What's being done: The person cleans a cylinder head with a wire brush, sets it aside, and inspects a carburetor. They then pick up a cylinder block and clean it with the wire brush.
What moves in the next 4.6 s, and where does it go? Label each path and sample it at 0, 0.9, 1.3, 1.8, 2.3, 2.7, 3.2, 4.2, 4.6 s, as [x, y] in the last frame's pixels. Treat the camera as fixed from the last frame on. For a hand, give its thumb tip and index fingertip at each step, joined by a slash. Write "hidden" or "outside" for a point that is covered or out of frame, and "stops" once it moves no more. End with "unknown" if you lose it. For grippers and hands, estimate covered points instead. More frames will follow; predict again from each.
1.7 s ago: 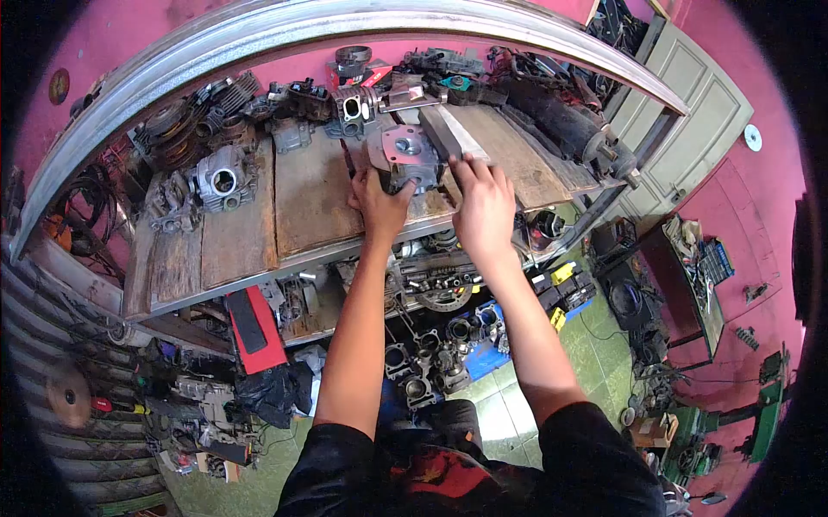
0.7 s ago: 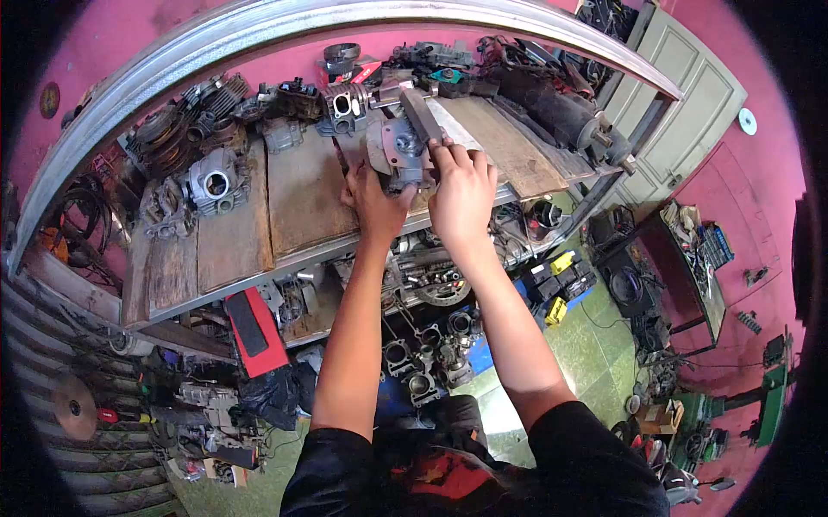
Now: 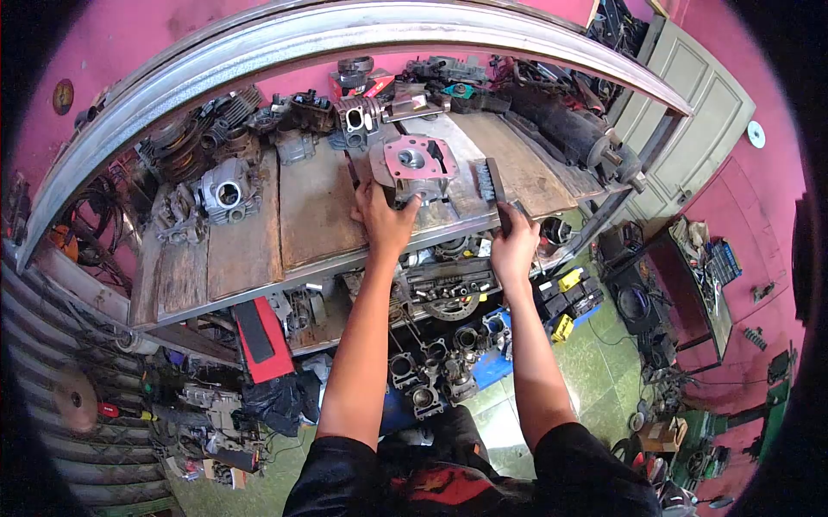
silver cylinder head with pink gasket: [413, 165] [407, 171] [402, 179] [364, 215] [308, 218] [305, 201] [300, 187] [293, 177] [294, 166]
left hand: [421, 199]/[386, 174] [425, 204]/[388, 175] [421, 203]/[382, 185] [372, 201]/[350, 199] [276, 187]/[260, 230] [278, 205]/[264, 211] [307, 225]/[270, 165] [289, 190]/[268, 155] [292, 176]/[269, 149]
right hand: [503, 233]/[503, 203] [430, 211]/[442, 188] [439, 209]/[446, 193] [390, 212]/[408, 203] [307, 190]/[328, 200] [310, 173]/[319, 168] [292, 171]/[300, 160] [286, 168]/[292, 149] [288, 155]/[293, 138]

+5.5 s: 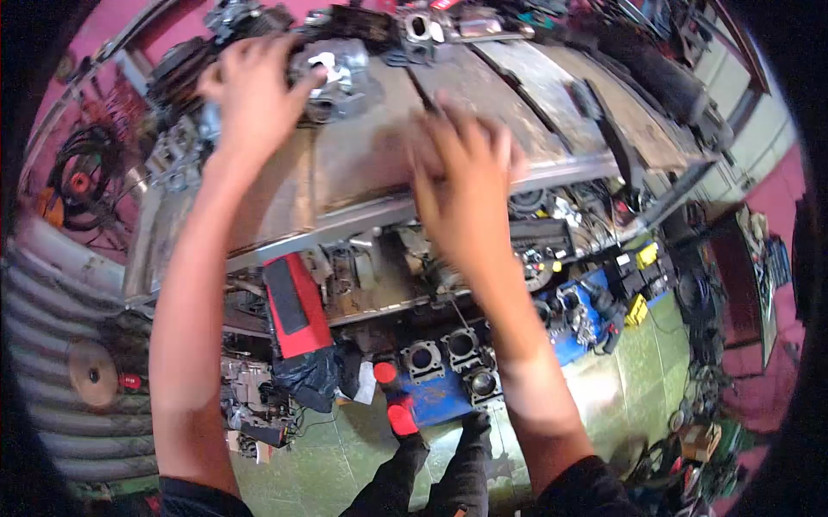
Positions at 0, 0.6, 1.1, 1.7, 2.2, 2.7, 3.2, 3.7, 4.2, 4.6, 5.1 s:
small grey carburetor: hidden [516, 354] [516, 354] [519, 347] [523, 345] [514, 373] [456, 405] [448, 394] stops
left hand: [316, 73]/[293, 36] [463, 448]/[460, 426] [504, 429]/[502, 411] [522, 356]/[527, 324] [525, 358]/[527, 335] [512, 384]/[505, 364] [463, 412]/[452, 402] [452, 406]/[441, 392] [447, 409]/[437, 394] [456, 408]/[450, 390] [500, 384]/[496, 366]
right hand: [418, 163]/[422, 115] [571, 457]/[578, 445] [529, 422]/[535, 410] [539, 361]/[546, 344] [536, 361]/[539, 355] [527, 383]/[529, 376] [478, 403]/[473, 393] [467, 395]/[461, 388] [462, 400]/[456, 394] [467, 399]/[464, 388] [519, 372]/[524, 355]

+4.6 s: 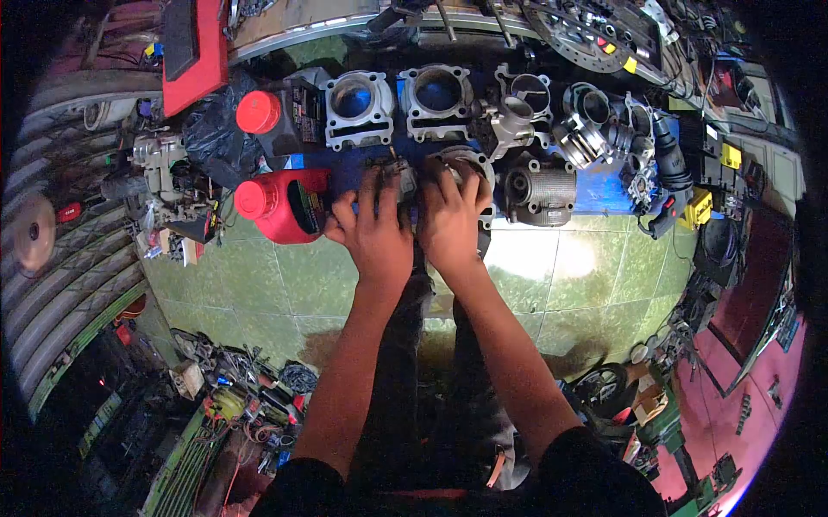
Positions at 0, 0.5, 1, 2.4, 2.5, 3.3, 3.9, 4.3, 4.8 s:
shiny round throttle body: [582, 141] [582, 141] [589, 146] [614, 199] [613, 199] [613, 190] [615, 182] stops
left hand: [401, 214]/[394, 174] [500, 194]/[504, 148] [574, 161]/[600, 121] [601, 219]/[629, 188] [599, 216]/[626, 186] [607, 200]/[618, 182] [559, 227]/[571, 186] [532, 231]/[549, 166] [528, 231]/[553, 171]
right hand: [424, 202]/[424, 179] [541, 186]/[563, 158] [601, 173]/[615, 155] [618, 224]/[630, 213] [616, 221]/[629, 210] [608, 213]/[621, 202] [590, 230]/[613, 209] [560, 233]/[583, 192] [561, 233]/[568, 198]

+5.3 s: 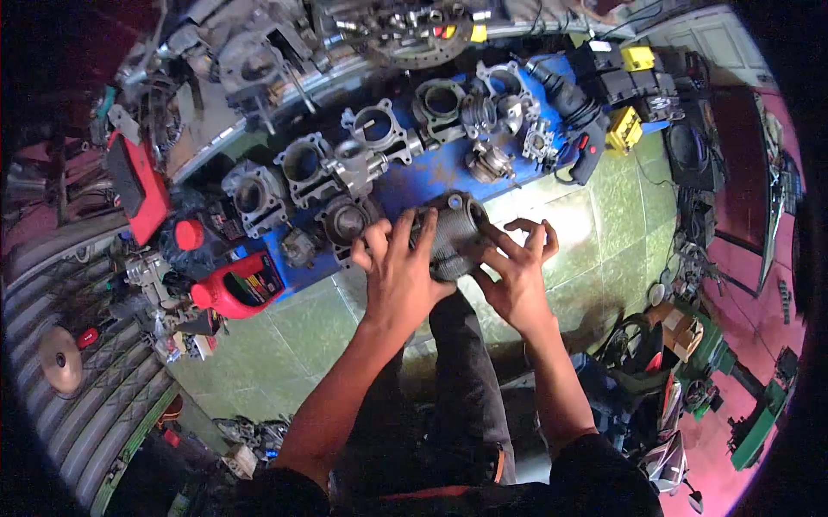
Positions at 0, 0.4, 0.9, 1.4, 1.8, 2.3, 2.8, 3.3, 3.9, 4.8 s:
dark grey cylinder block: [449, 235] [440, 316] [207, 493] hidden hidden hidden hidden hidden hidden hidden
left hand: [443, 283]/[432, 212] [429, 379]/[406, 287] outside/[96, 425] unknown
right hand: [476, 272]/[468, 251] [480, 370]/[465, 348] outside unknown

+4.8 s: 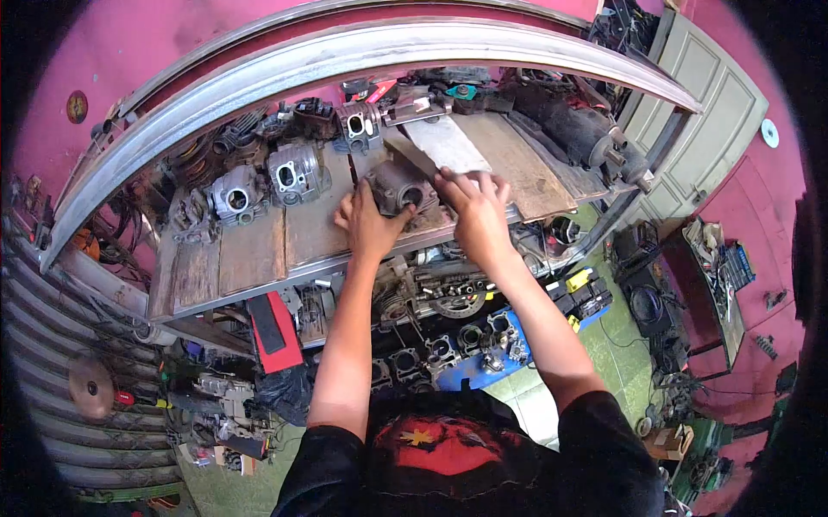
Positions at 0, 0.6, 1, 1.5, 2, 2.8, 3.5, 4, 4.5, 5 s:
wooden wire brush: [422, 164] [433, 182] [420, 178] [387, 157] [386, 156] [436, 173] [461, 184] [445, 199] [448, 212] [439, 226]
right hand: [464, 207]/[437, 176] [468, 224]/[450, 191] [462, 215]/[438, 182] [428, 189]/[403, 167] [423, 184]/[399, 164] [471, 219]/[444, 186] [493, 245]/[469, 201] [463, 264]/[451, 226] [454, 271]/[453, 240] [436, 281]/[443, 253]

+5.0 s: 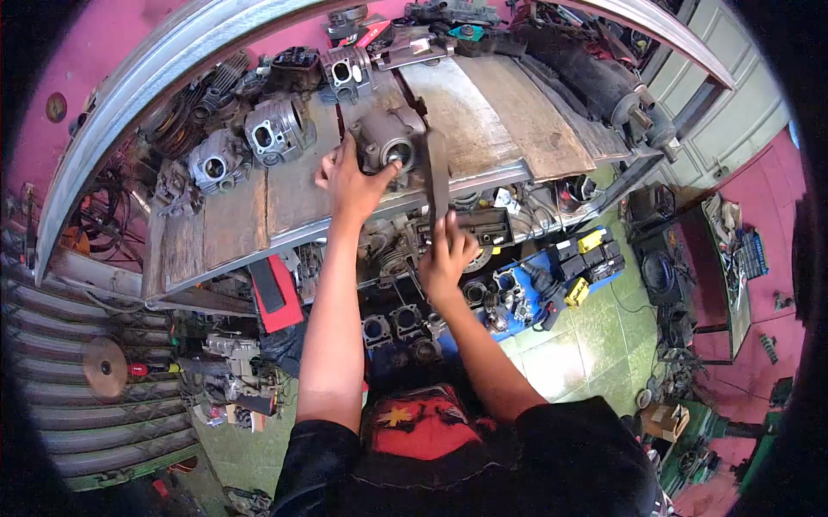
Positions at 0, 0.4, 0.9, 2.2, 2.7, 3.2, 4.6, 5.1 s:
wooden wire brush: [437, 181] [434, 133] [438, 126] [460, 152] [458, 143] [458, 139] [460, 186] [459, 187]
dark grey cylinder block: [388, 143] [382, 142] [384, 143] [410, 147] [411, 147] [411, 147] [408, 161] [408, 163]
left hand: [399, 168]/[346, 134] [395, 171]/[342, 135] [395, 172]/[339, 139] [405, 119]/[394, 100] [408, 118]/[394, 100] [409, 120]/[394, 101] [409, 125]/[411, 116] [406, 123]/[410, 115]
right hand: [432, 244]/[439, 215] [424, 207]/[432, 171] [424, 204]/[437, 164] [447, 205]/[468, 165] [451, 189]/[465, 154] [444, 184]/[464, 151] [454, 244]/[470, 201] [454, 248]/[468, 205]

